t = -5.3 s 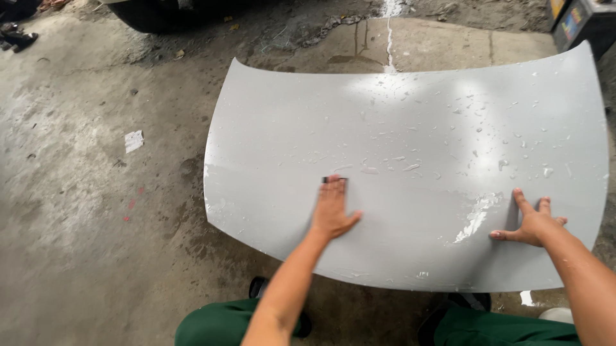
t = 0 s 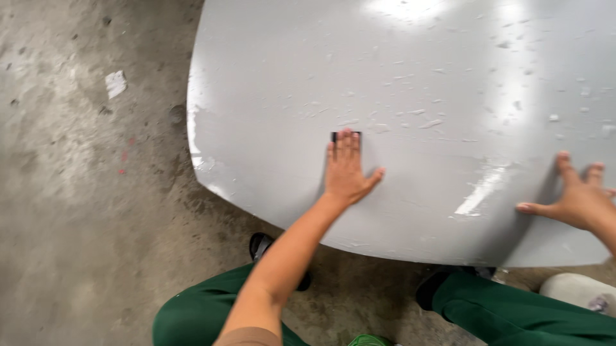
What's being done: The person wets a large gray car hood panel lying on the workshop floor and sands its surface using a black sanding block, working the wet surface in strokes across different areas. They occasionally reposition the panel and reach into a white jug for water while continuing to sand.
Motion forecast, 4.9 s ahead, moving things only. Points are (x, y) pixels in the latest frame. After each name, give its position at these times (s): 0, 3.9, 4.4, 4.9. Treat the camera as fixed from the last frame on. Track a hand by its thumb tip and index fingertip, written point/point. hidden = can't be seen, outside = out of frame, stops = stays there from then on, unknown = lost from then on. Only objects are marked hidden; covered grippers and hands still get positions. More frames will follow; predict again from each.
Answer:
black sanding block: (346, 141) (208, 116) (203, 117) (340, 142)
left hand: (384, 168)/(354, 129) (227, 119)/(211, 100) (227, 119)/(205, 101) (371, 171)/(346, 134)

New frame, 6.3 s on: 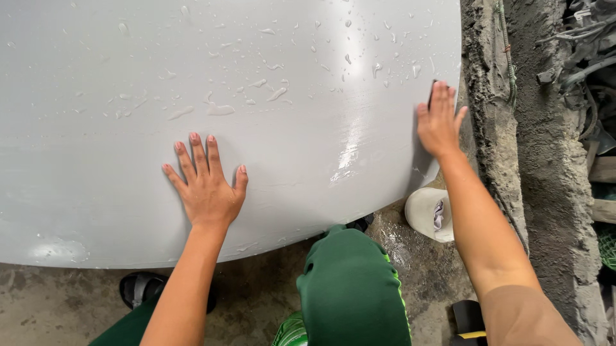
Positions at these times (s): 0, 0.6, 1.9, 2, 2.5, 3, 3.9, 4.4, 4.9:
black sanding block: (440, 95) (344, 127) (457, 83) (456, 80) (392, 122) (420, 94) (433, 98) (328, 112) (386, 100)
right hand: (418, 103)/(437, 81) (328, 151)/(344, 117) (440, 74)/(466, 70) (442, 68)/(468, 67) (366, 133)/(396, 111) (391, 111)/(420, 86) (396, 113)/(426, 88) (299, 151)/(319, 105) (360, 126)/(382, 92)

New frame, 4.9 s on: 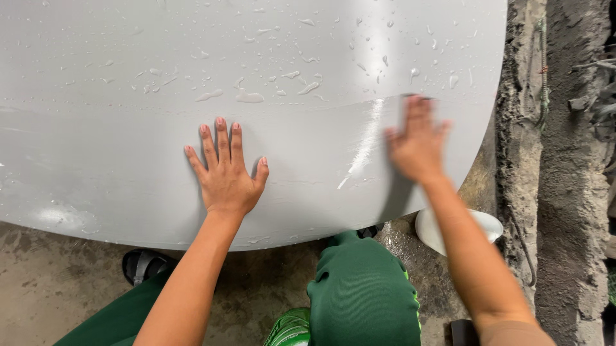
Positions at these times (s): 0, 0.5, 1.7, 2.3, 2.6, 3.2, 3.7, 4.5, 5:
black sanding block: (418, 107) (393, 105) (471, 103) (362, 116) (385, 111) (368, 118) (469, 100) (397, 109) (244, 127)
left hand: (261, 161)/(234, 127) (262, 160)/(234, 125) (262, 160)/(235, 125) (263, 159)/(236, 124) (263, 159)/(236, 124) (263, 158)/(235, 123) (265, 154)/(237, 119) (235, 190)/(208, 135) (224, 206)/(195, 140)
right hand: (387, 130)/(413, 98) (365, 134)/(387, 98) (453, 116)/(462, 96) (328, 143)/(353, 103) (360, 133)/(380, 98) (342, 149)/(356, 109) (440, 103)/(461, 76) (362, 127)/(389, 94) (234, 163)/(242, 115)

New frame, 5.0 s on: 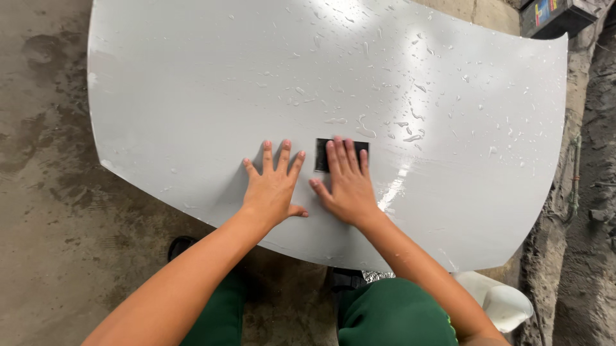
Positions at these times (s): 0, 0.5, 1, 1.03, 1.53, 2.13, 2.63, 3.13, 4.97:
black sanding block: (343, 156) (494, 188) (313, 129) (303, 125) (392, 160) (345, 150) (284, 124) (211, 87) hidden
left hand: (306, 217)/(301, 154) (307, 215)/(301, 152) (282, 196)/(262, 142) (273, 189)/(249, 138) (312, 211)/(313, 173) (269, 191)/(263, 156) (162, 149)/(120, 131) (191, 158)/(151, 135) (192, 161)/(151, 139)
right hand: (323, 183)/(343, 145) (464, 185)/(494, 173) (282, 145)/(308, 114) (272, 142)/(298, 110) (369, 179)/(391, 148) (324, 176)/(330, 138) (282, 159)/(275, 116) (209, 133)/(202, 89) unknown

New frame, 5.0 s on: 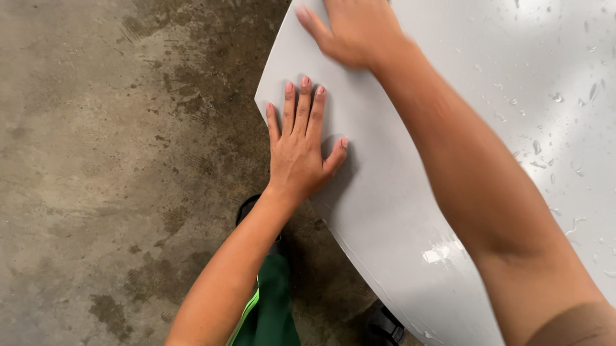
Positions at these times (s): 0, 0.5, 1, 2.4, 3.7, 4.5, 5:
black sanding block: hidden (457, 184) hidden (380, 200) (353, 176) (473, 234) (358, 12)
left hand: (344, 140)/(318, 90) (310, 120)/(258, 93) (277, 119)/(262, 98) (254, 115)/(290, 88) (247, 114)/(302, 93) (357, 134)/(327, 87) (367, 146)/(340, 96)

